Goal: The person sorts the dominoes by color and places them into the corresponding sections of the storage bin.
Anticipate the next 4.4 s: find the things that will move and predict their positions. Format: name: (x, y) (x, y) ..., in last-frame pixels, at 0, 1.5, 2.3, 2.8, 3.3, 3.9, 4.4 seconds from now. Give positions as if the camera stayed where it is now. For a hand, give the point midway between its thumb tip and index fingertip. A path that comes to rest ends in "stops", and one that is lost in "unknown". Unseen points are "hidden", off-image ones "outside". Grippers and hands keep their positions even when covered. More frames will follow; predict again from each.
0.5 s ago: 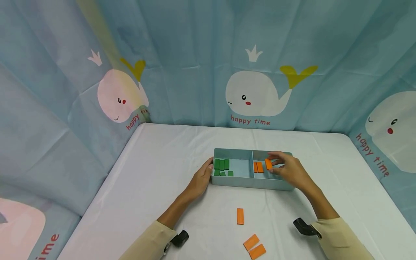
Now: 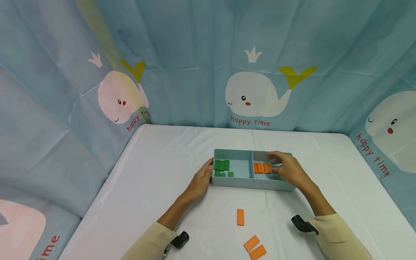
right hand: (265, 163) (268, 171) (256, 190) (248, 201) (241, 206) (235, 213) (235, 215)

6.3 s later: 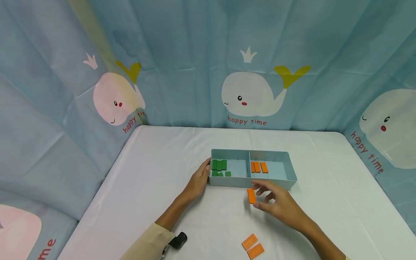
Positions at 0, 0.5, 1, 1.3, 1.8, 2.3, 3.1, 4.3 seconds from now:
orange domino: (252, 196) (257, 187) (261, 175) (262, 172) (261, 169) (260, 167) (257, 170) (253, 173)
right hand: (248, 195) (255, 185) (260, 174) (261, 171) (260, 167) stops

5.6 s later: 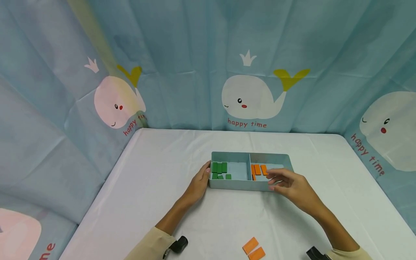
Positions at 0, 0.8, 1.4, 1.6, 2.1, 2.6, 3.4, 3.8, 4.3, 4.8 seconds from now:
orange domino: (250, 246) (250, 246) (250, 246) (250, 246) (250, 246) (250, 246) (249, 244) (253, 232) (255, 236) (255, 238)
orange domino: (257, 254) (257, 254) (257, 254) (257, 254) (257, 254) (254, 254) (253, 252) (254, 240) (253, 244) (252, 246)
right hand: (266, 181) (263, 201) (259, 219) (257, 224) (252, 233) (250, 238) (246, 245) (249, 236) (252, 237) (252, 239)

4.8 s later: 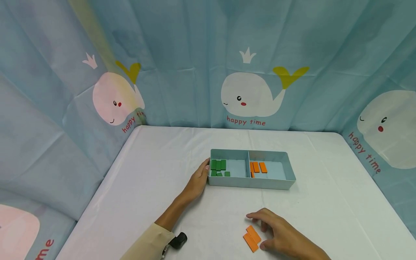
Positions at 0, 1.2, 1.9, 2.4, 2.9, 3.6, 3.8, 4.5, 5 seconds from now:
orange domino: (254, 234) (254, 230) (263, 202) (268, 189) (269, 181) (269, 174) (268, 172) (266, 168) (262, 170)
right hand: (251, 235) (248, 230) (258, 202) (263, 188) (266, 180) (266, 172) (265, 169) (262, 166) (258, 168)

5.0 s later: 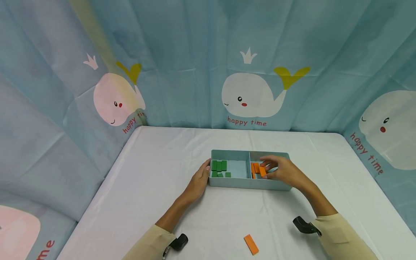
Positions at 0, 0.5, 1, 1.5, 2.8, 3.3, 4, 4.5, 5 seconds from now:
right hand: (259, 169) (258, 171) (254, 171) (254, 171) (264, 169) (267, 175) (263, 193) (256, 209) (250, 223)

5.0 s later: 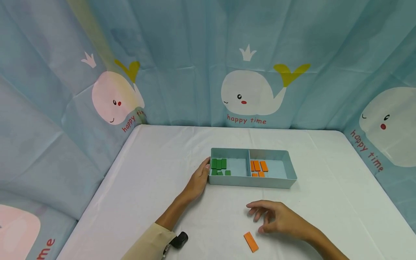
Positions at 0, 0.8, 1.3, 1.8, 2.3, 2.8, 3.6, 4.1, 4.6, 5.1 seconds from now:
orange domino: (251, 242) (251, 242) (250, 241) (250, 239) (251, 231) (257, 212) (272, 183) (275, 175) (272, 169) (271, 167)
right hand: (249, 221) (243, 240) (243, 242) (243, 240) (244, 231) (252, 212) (270, 182) (273, 173) (270, 168) (269, 166)

